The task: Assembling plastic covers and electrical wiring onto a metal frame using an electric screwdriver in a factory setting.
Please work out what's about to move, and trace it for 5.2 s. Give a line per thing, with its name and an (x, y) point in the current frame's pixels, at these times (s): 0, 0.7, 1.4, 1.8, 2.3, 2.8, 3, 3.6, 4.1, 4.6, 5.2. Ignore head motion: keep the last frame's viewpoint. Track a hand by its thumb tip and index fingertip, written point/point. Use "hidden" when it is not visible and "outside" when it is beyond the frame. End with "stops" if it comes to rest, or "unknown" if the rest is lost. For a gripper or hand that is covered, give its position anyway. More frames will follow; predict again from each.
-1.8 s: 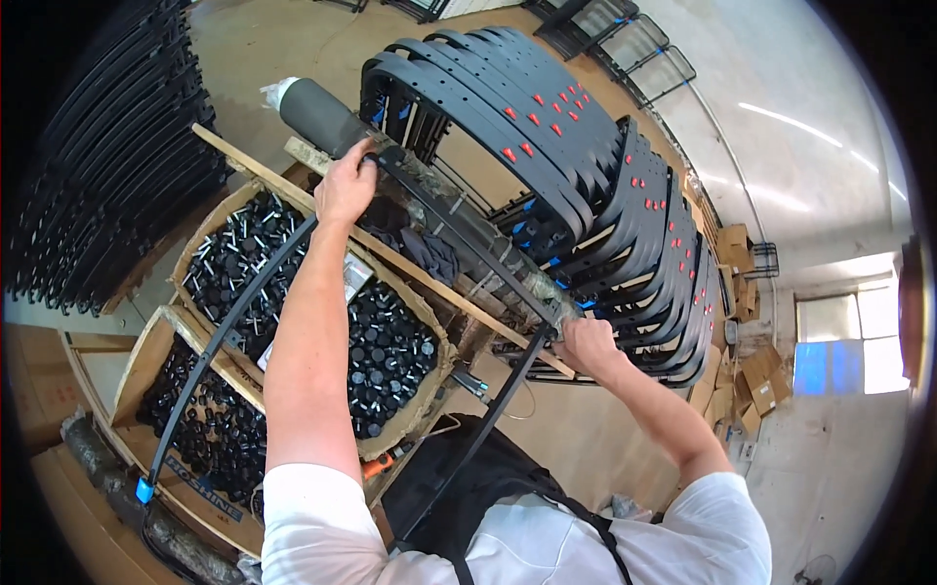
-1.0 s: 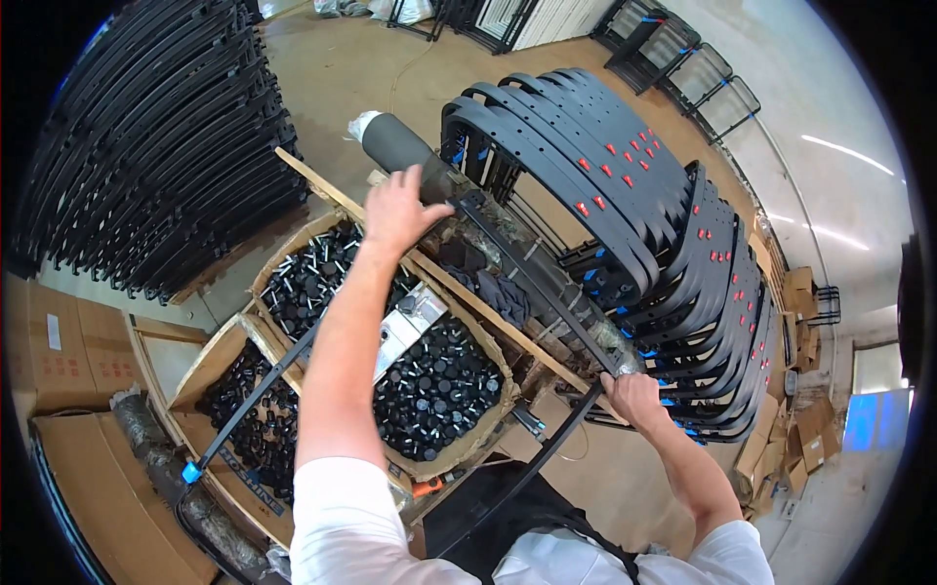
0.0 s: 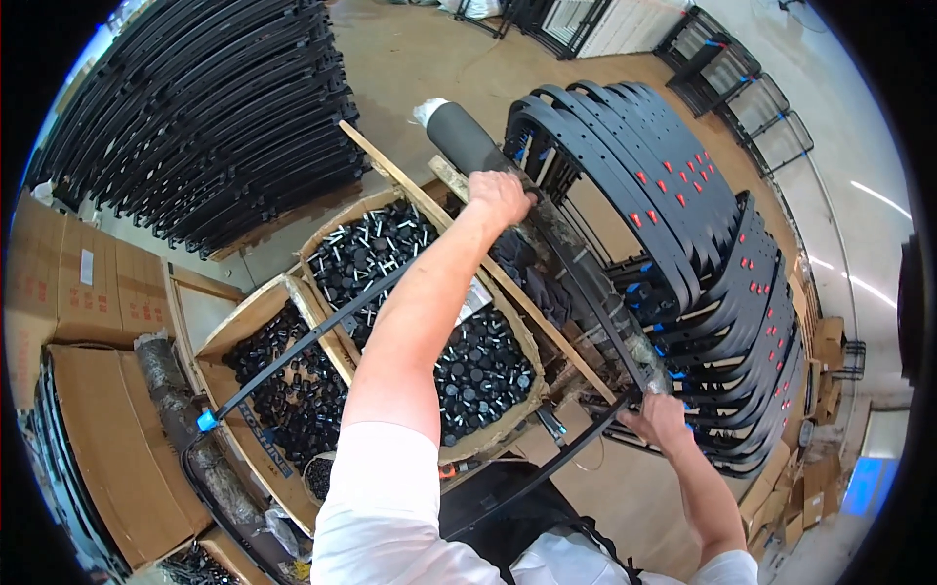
black U-shaped metal tube frame with blue clips: (417, 395) (409, 395) (415, 392) (411, 398) (411, 387) (395, 399) (395, 399) (395, 399) (395, 399) (395, 399) (387, 390)
black threaded knob: hidden hidden hidden hidden (359, 238) (355, 312) (356, 375) (362, 475) (378, 497) (448, 520) (472, 524)
black threaded knob: hidden hidden hidden hidden hidden (371, 303) (377, 371) (321, 308) (310, 308) (295, 292) (294, 280)
left hand: (521, 201)/(509, 183) (520, 199)/(515, 182) (518, 199)/(514, 194) (384, 243)/(372, 228) (366, 265)/(363, 248) (351, 300)/(364, 303) (336, 372)/(358, 368) (365, 476)/(364, 464) (383, 503)/(379, 486) (451, 527)/(443, 508) (475, 534)/(473, 517)
right hand: (624, 412)/(652, 409) (632, 395)/(649, 397) (634, 388)/(650, 399) (634, 386)/(648, 402) (637, 385)/(652, 397) (430, 352)/(434, 314) (378, 385)/(378, 354) (331, 322)/(319, 303) (311, 322)/(312, 296) (298, 314)/(321, 294) (297, 309)/(298, 293)

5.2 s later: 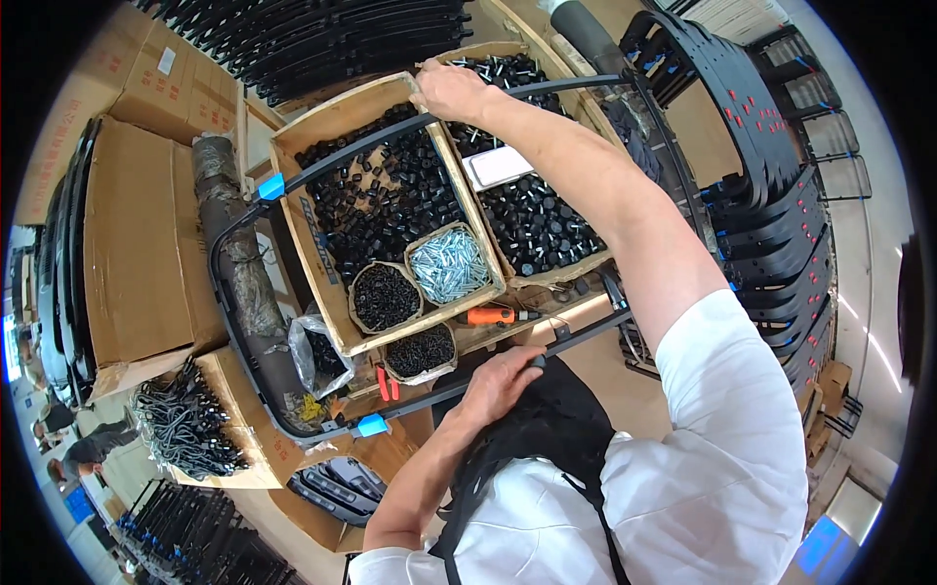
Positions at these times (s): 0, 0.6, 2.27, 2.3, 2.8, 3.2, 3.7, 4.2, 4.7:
black U-shaped metal tube frame with blue clips: (454, 234) (413, 238) (445, 243) (446, 243) (444, 242) (437, 243) (435, 245) (433, 247) (436, 236)
black threaded knob: (536, 361) (540, 335) (561, 343) (563, 344) (551, 342) (563, 350) (560, 347) (559, 348) (564, 334)
black threaded knob: (423, 76) (426, 92) (443, 87) (447, 88) (457, 82) (456, 82) (448, 97) (426, 93) (449, 89)
left hand: (536, 375)/(539, 353) (553, 353)/(556, 344) (564, 363)/(568, 346) (565, 363)/(570, 348) (556, 356)/(555, 340) (566, 356)/(569, 352) (558, 363)/(564, 348) (566, 356)/(565, 340) (566, 353)/(562, 335)
right hand: (418, 100)/(419, 91) (433, 98)/(440, 82) (447, 108)/(461, 86) (445, 111)/(461, 86) (466, 95)/(463, 89) (464, 92)/(467, 88) (463, 95)/(466, 91) (444, 100)/(444, 95) (455, 107)/(460, 87)

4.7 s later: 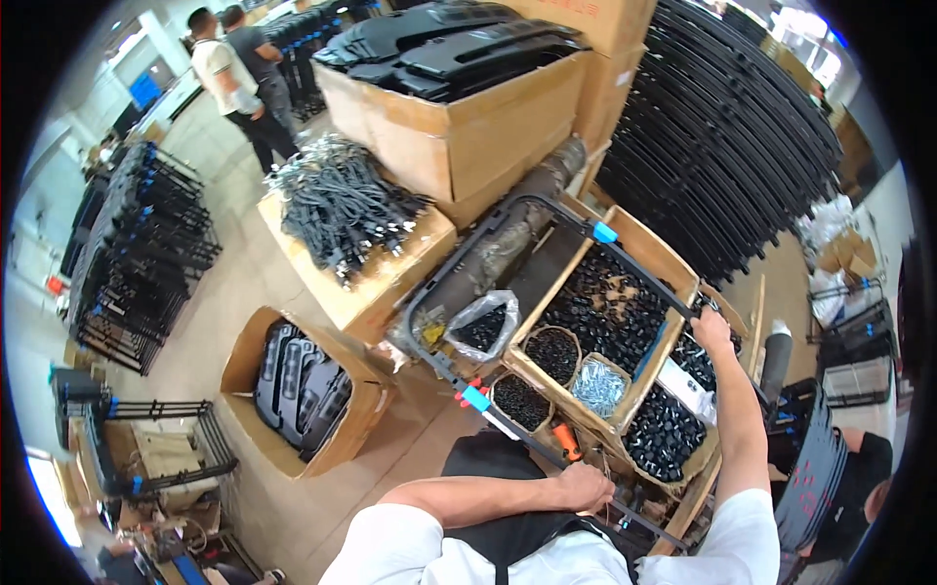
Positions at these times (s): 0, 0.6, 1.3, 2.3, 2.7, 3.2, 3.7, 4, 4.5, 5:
black U-shaped metal tube frame with blue clips: (593, 366) (589, 348) (611, 352) (614, 368) (612, 367) (614, 371) (596, 361) stops
black power cord: hidden (296, 244) (294, 191) (490, 377) (496, 378) (505, 386) (488, 426) (480, 462) (487, 460) (470, 496)
left hand: (594, 504)/(600, 493) (307, 243)/(305, 248) (298, 174)/(291, 176) (483, 393)/(489, 386) (486, 397)/(489, 381) (475, 402)/(477, 409) (475, 428)/(460, 451) (440, 457)/(425, 476) (420, 375)/(433, 337) (457, 450)/(466, 437)
right hand: (693, 322)/(705, 316) (595, 492)/(614, 488) (620, 503)/(627, 498) (611, 508)/(614, 508) (610, 497)/(613, 500) (592, 477)/(607, 484) (610, 366)/(599, 365) (665, 392)/(657, 386) (517, 457)/(490, 463) (484, 488)/(466, 498)

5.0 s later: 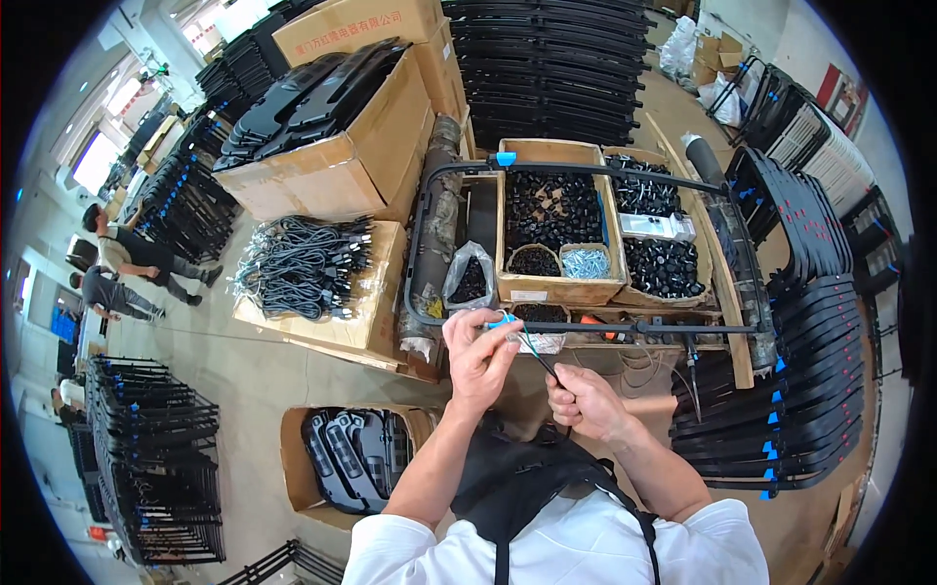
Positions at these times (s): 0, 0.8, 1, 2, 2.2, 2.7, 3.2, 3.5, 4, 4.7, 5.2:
black power cord: (553, 376) (494, 391) (482, 388) (461, 376) (458, 375) (459, 377) (459, 375) (453, 364) (447, 378) (448, 368) (444, 343)
left hand: (515, 343)/(514, 324) (459, 372)/(458, 372) (451, 357)/(458, 359) (449, 340)/(457, 349) (446, 340)/(452, 350) (447, 346)/(456, 351) (447, 347)/(454, 353) (432, 376)/(432, 371) (439, 394)/(449, 405) (441, 393)/(452, 394) (440, 360)/(447, 358)
right hand: (559, 367)/(552, 385) (500, 387)/(500, 400) (485, 385)/(483, 398) (463, 370)/(460, 383) (460, 369)/(458, 382) (462, 377)/(461, 388) (466, 375)/(464, 387) (459, 361)/(452, 370) (455, 330)/(467, 340) (445, 313)/(453, 322) (470, 265)/(464, 272)

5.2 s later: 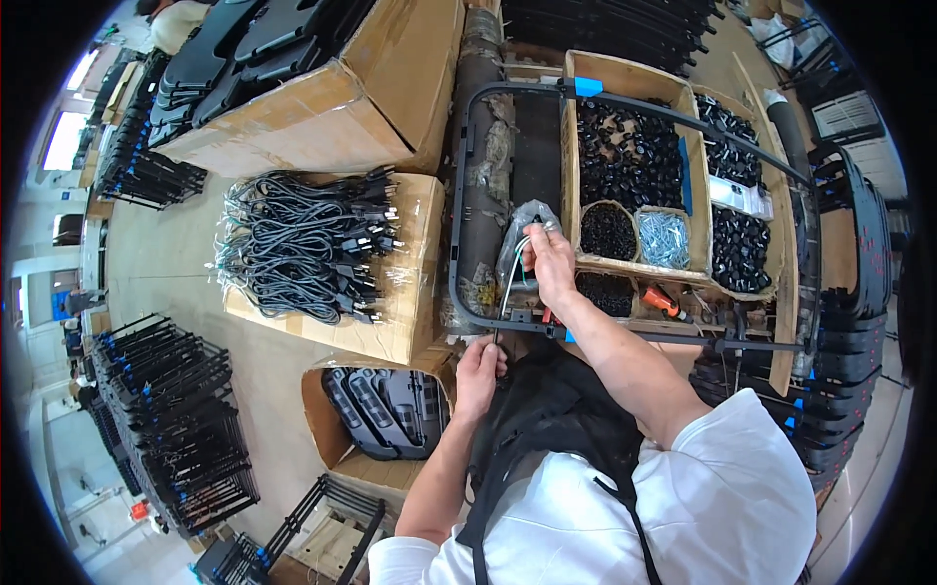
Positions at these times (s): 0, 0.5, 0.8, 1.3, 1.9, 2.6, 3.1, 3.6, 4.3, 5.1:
black power cord: (498, 329) (498, 306) (499, 298) (501, 301) (509, 315) (519, 313) (515, 299) (516, 305) (511, 330) (511, 316)
small black cord strain-relief clip: hidden hidden hidden hidden hidden (536, 236) (501, 329) (481, 359) (511, 339) (493, 344)
left hand: (493, 348)/(499, 342) (498, 330)/(505, 332) (503, 327)/(508, 330) (507, 326)/(511, 322) (517, 343)/(521, 342) (521, 339)/(526, 343) (521, 337)/(525, 339) (515, 342)/(516, 331) (509, 339)/(512, 342) (507, 350)/(509, 349)
right hand: (531, 227)/(521, 234) (489, 261)/(495, 278) (481, 249)/(490, 266) (492, 252)/(495, 254) (531, 258)/(536, 252) (544, 248)/(547, 241) (515, 342)/(521, 332) (491, 368)/(494, 352) (520, 334)/(516, 344) (506, 355)/(500, 344)

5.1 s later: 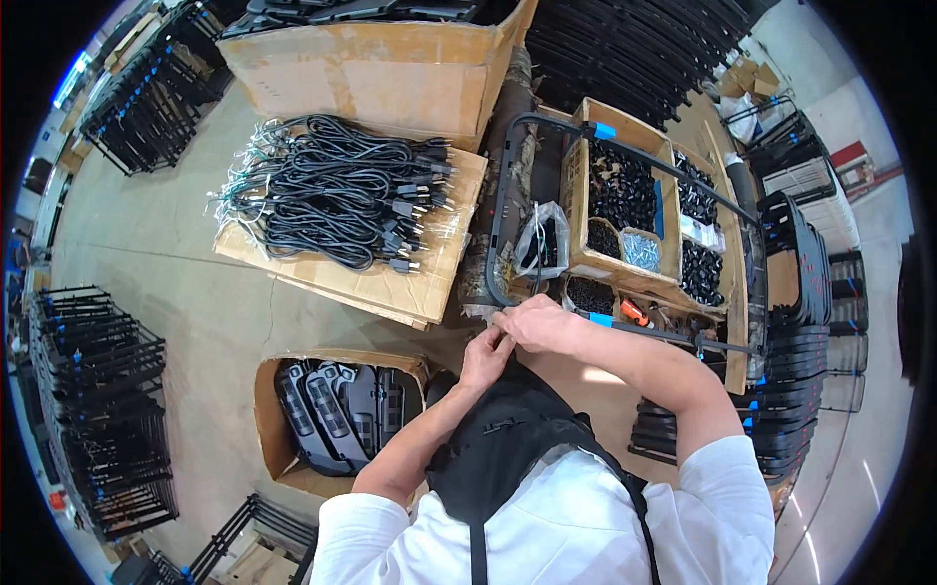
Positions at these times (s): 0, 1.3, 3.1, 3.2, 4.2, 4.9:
black U-shaped metal tube frame with blue clips: (630, 234) (630, 234) (630, 234) (630, 234) (620, 245) (625, 254)
black power cord: (521, 300) (514, 318) stops
small black cord strain-relief clip: (501, 326) (511, 329) (514, 329) (511, 327) (519, 323) (522, 319)
left hand: (512, 334)/(510, 336) (511, 336)/(515, 335) (512, 330)/(517, 336) (509, 330)/(514, 336) (520, 292)/(500, 288) (534, 284)/(516, 284)
right hand: (517, 333)/(511, 324) (524, 331)/(519, 322) (528, 383)/(534, 366) (525, 386)/(539, 352) (524, 384)/(533, 338) (507, 383)/(529, 339)

